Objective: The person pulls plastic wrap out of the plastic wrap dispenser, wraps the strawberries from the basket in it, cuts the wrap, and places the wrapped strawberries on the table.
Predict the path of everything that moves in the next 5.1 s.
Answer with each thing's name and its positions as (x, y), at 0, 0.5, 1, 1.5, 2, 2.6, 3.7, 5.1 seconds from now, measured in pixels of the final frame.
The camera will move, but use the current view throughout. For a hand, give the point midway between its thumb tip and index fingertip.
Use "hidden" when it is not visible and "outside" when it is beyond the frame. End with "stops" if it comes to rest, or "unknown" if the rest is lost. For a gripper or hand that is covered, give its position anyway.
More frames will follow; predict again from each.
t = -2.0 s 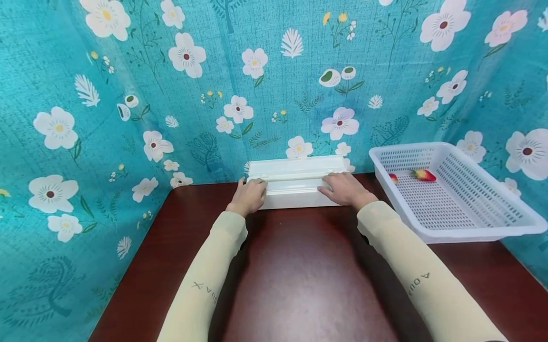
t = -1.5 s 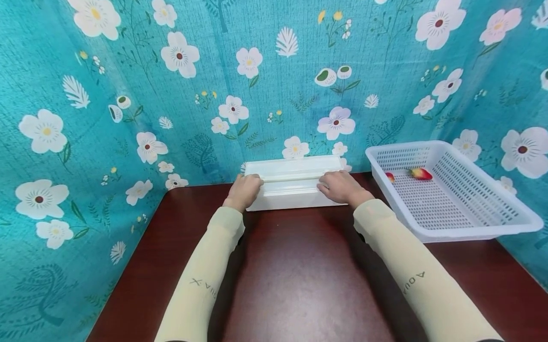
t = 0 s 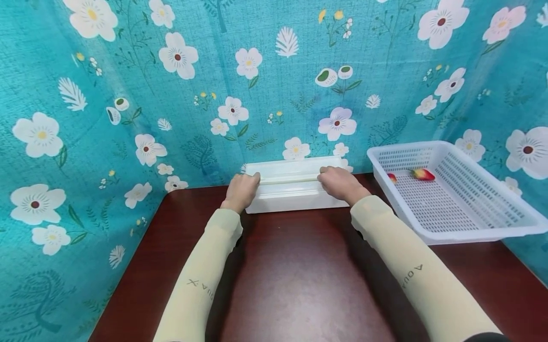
left hand: (261, 183) (261, 185) (261, 186) (261, 184) (260, 187) (258, 189) (256, 192) (251, 196)
right hand: (328, 185) (331, 181) (334, 182) (337, 184) (342, 185) (344, 186) (349, 188) (354, 187)

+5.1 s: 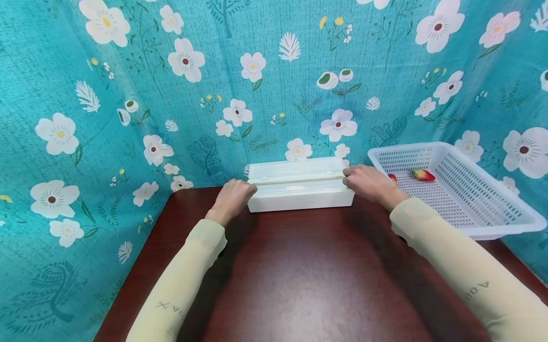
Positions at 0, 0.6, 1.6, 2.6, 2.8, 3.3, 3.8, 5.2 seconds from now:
left hand: (254, 194) (254, 193) (256, 199) (258, 208) (258, 209) (258, 211) (259, 214) (254, 218)
right hand: (355, 186) (357, 181) (349, 186) (355, 194) (356, 196) (358, 198) (360, 201) (364, 207)

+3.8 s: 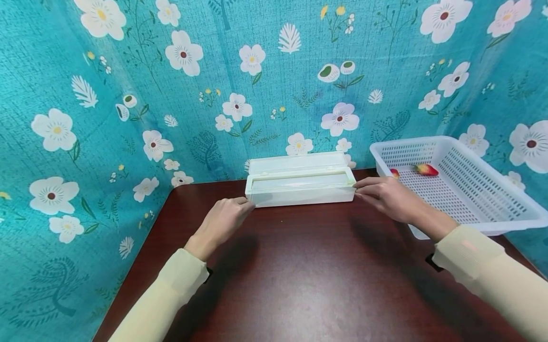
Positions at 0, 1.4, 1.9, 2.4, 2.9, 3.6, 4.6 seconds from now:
clear plastic wrap: (301, 186) (301, 189) (301, 192) (301, 195) (302, 200) (303, 206) (304, 219)
left hand: (258, 210) (253, 215) (252, 219) (250, 222) (248, 228) (247, 241) (246, 264)
right hand: (361, 197) (364, 203) (365, 208) (369, 214) (373, 220) (376, 239) (376, 268)

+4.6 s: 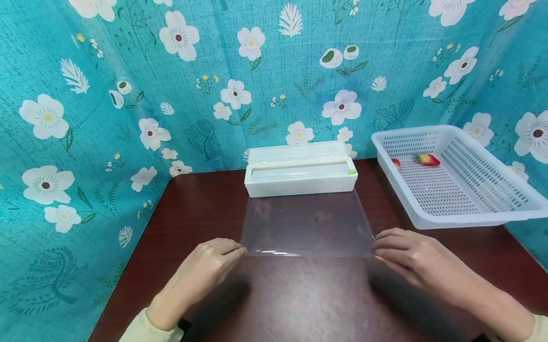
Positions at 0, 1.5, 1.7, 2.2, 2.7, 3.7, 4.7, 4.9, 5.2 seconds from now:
clear plastic wrap: (306, 212) (305, 224) stops
left hand: (247, 257) (256, 271) (255, 272) (255, 273) (261, 275) (261, 273) (265, 262) stops
right hand: (379, 262) (371, 271) (371, 272) (371, 271) (369, 271) (370, 276) (365, 262) stops

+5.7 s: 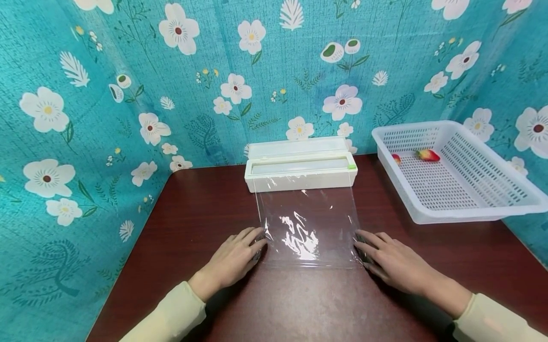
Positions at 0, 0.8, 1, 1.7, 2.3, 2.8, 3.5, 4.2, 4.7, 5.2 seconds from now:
left hand: (267, 250) (266, 252) (265, 252) (263, 254) (264, 247) (263, 237) (261, 238) (260, 240) (270, 228) (273, 224)
right hand: (364, 255) (363, 256) (363, 255) (363, 255) (360, 245) (355, 235) (357, 238) (359, 238) (343, 226) (343, 222)

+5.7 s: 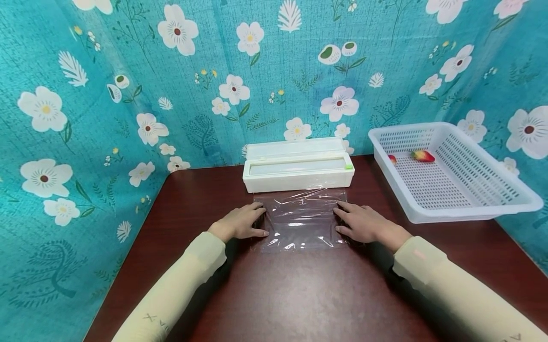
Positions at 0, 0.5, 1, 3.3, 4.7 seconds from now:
red and yellow strawberry: (423, 157) (423, 157) (423, 157) hidden (380, 153)
left hand: (271, 221) (272, 221) (270, 210) (264, 192) (274, 189)

